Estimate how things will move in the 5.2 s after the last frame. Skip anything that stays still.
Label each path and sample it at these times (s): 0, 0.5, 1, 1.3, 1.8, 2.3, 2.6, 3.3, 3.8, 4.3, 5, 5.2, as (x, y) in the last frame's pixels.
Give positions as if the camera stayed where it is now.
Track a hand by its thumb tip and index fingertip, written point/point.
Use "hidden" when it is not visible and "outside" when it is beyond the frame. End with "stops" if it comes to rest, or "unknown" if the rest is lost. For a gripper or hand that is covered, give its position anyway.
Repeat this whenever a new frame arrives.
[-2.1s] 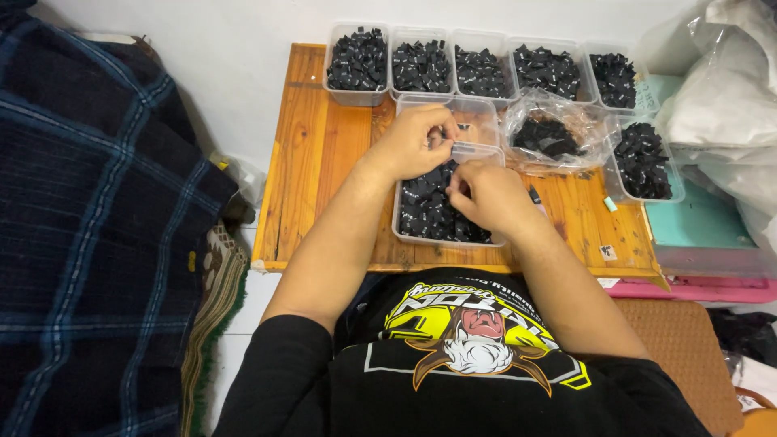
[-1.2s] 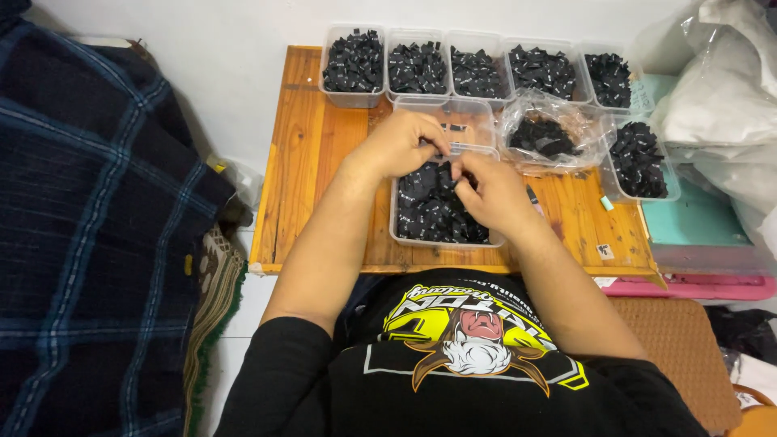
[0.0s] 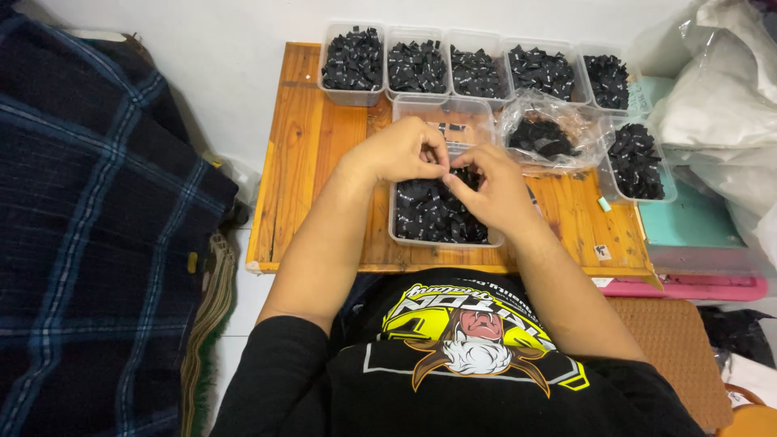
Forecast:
small black fabric label: (448, 171) (453, 161) (456, 159) (455, 151) (428, 119) hidden hidden hidden hidden hidden hidden hidden
left hand: (448, 178)/(446, 173) (443, 168)/(452, 157) (455, 167)/(464, 146) (456, 155)/(469, 134) (431, 124)/(436, 126) (431, 123)/(436, 121) (451, 133)/(453, 130) (448, 164)/(459, 147) (440, 152)/(450, 151) (444, 158)/(454, 152) (451, 169)/(452, 160) (446, 173)/(449, 164)
right hand: (448, 178)/(453, 166) (459, 168)/(461, 165) (458, 166)/(460, 165) (457, 165)/(461, 162) (437, 199)/(439, 183) (442, 208)/(444, 197) (444, 192)/(447, 186) (452, 172)/(456, 167) (445, 190)/(447, 185) (440, 190)/(441, 186) (451, 180)/(458, 174) (450, 170)/(458, 162)

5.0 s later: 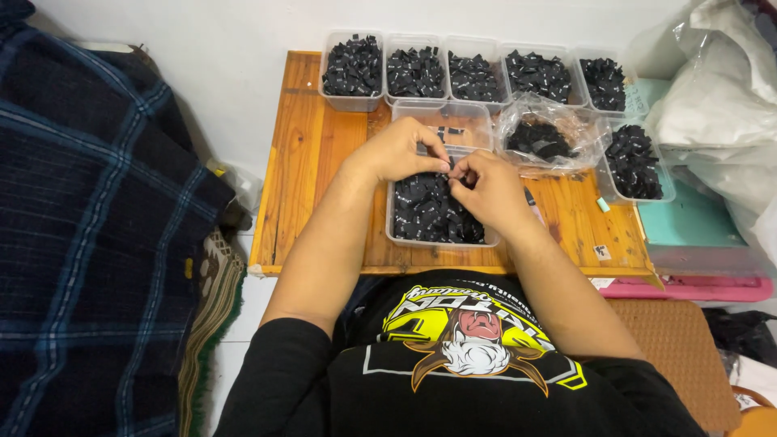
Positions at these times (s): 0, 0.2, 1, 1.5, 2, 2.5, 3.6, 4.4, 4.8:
small black fabric label: (450, 171) (448, 166) (452, 151) (427, 126) (417, 128) (421, 130) hidden hidden hidden
left hand: (449, 172)/(451, 164) (445, 176)/(447, 167) (446, 155)/(450, 141) (429, 134)/(430, 127) (430, 126)/(423, 119) (438, 136)/(441, 125) (436, 138)/(446, 146) (447, 177)/(442, 164) (448, 170)/(440, 161)
right hand: (450, 184)/(457, 177) (449, 174)/(456, 165) (452, 174)/(454, 166) (440, 201)/(442, 187) (440, 209)/(442, 192) (443, 199)/(448, 193) (442, 203)/(448, 197) (460, 167)/(458, 147) (455, 172)/(458, 150)

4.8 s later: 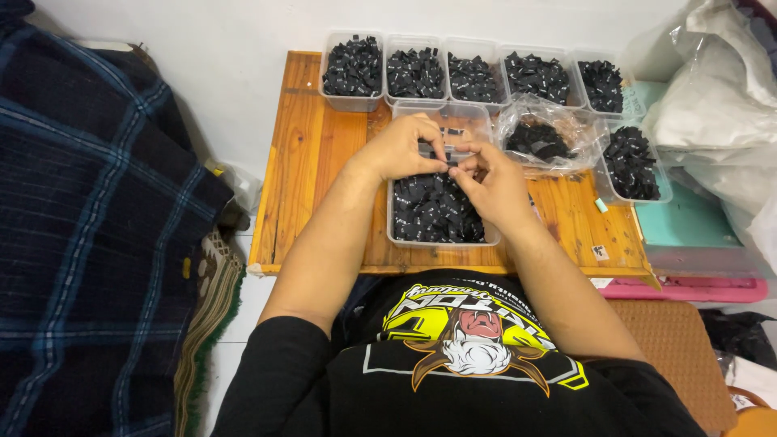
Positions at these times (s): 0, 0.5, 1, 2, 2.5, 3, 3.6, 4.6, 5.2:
small black fabric label: (452, 164) (450, 162) (449, 146) (420, 124) hidden hidden hidden hidden hidden
small black fabric label: hidden hidden hidden hidden (455, 163) (446, 150) (452, 158) (451, 157) (439, 127)
left hand: (447, 171)/(440, 162) (447, 175)/(443, 164) (448, 153)/(444, 141) (420, 128)/(429, 114) (450, 174)/(453, 155) (446, 155)/(447, 146) (445, 161)/(456, 154) (448, 164)/(457, 148) (435, 128)/(443, 125)
right hand: (454, 173)/(457, 152) (453, 168)/(454, 163) (442, 183)/(444, 173) (443, 200)/(445, 193) (454, 173)/(453, 165) (448, 178)/(450, 173) (454, 163)/(457, 162) (454, 164)/(456, 163) (440, 212)/(442, 200)

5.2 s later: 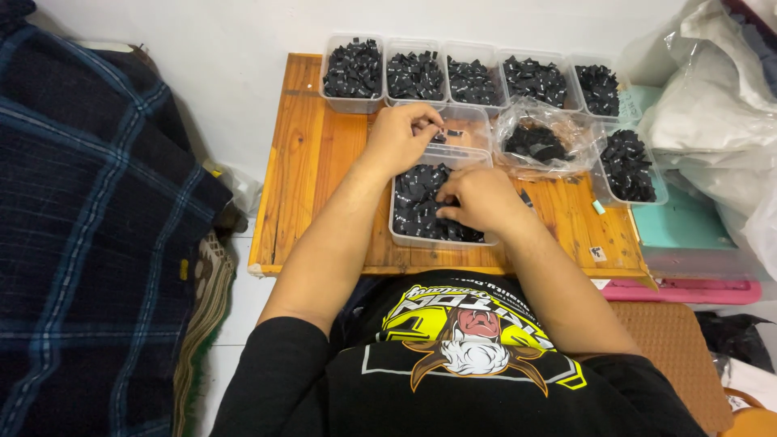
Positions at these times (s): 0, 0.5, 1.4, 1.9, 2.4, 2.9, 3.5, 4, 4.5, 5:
small black fabric label: hidden hidden hidden (441, 179) (440, 173) (446, 175) (450, 171) (447, 173) (443, 150) (427, 129)
left hand: (435, 131)/(444, 127) (428, 128)/(437, 119) (441, 162)/(442, 159) (441, 191)/(455, 170) (443, 187)/(459, 165) (444, 184)/(444, 175) (440, 171)/(444, 167) (447, 180)/(447, 174) (445, 160)/(447, 147) (425, 136)/(429, 130)
right hand: (440, 214)/(442, 202) (442, 205)/(444, 200) (443, 204)/(446, 199) (445, 183)/(443, 176) (444, 182)/(444, 172) (446, 183)/(448, 171) (454, 178)/(455, 161) (453, 176)/(458, 162) (447, 182)/(450, 162) (439, 201)/(442, 187)

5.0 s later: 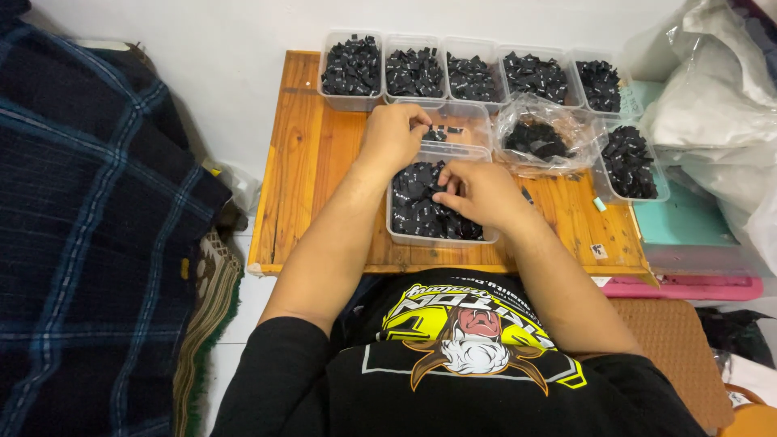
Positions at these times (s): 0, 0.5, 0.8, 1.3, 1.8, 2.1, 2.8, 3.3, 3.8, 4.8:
small black fabric label: hidden hidden hidden hidden (442, 171) (441, 173) (442, 157) (442, 172) (445, 170) (421, 125)
left hand: (425, 133)/(430, 127) (418, 126)/(429, 130) (432, 127)/(438, 121) (440, 158)/(444, 159) (440, 187)/(442, 175) (438, 181)/(442, 170) (442, 174)/(443, 157) (440, 176)/(441, 169) (442, 178)/(445, 171) (423, 129)/(427, 126)
right hand: (440, 199)/(442, 184) (437, 200)/(441, 187) (436, 206)/(439, 188) (441, 197)/(448, 191) (448, 181)/(450, 176) (447, 179)/(450, 171) (446, 179)/(444, 161) (443, 181)/(443, 171) (449, 173)/(454, 163) (437, 204)/(437, 188)

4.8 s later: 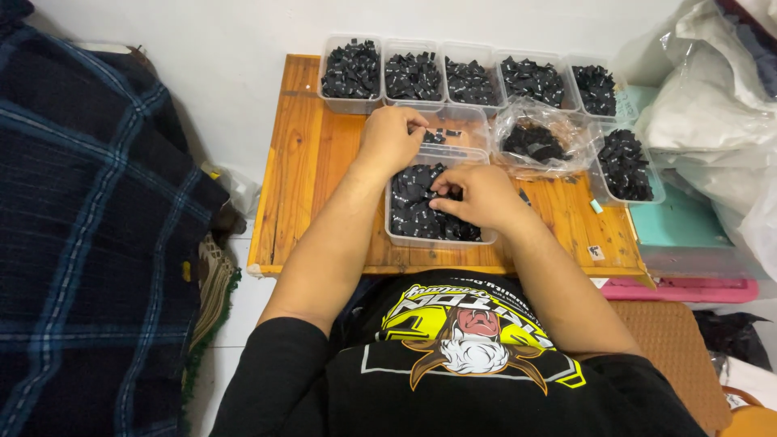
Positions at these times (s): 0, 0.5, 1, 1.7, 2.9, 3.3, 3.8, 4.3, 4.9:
small black fabric label: hidden hidden (439, 184) (441, 173) (442, 167) (449, 175) (445, 173) (448, 150) (425, 131)
left hand: (422, 132)/(426, 128) (423, 129)/(430, 124) (444, 155)/(446, 150) (441, 189)/(451, 169) (438, 158)/(448, 159) (452, 187)/(450, 173) (443, 176)/(446, 164) (445, 150)/(450, 142) (428, 137)/(427, 129)
right hand: (435, 206)/(436, 190) (438, 213)/(440, 196) (443, 193)/(440, 184) (444, 178)/(445, 164) (447, 189)/(444, 178) (447, 183)/(449, 170) (448, 184)/(449, 163) (436, 203)/(440, 186) (439, 216)/(442, 202)

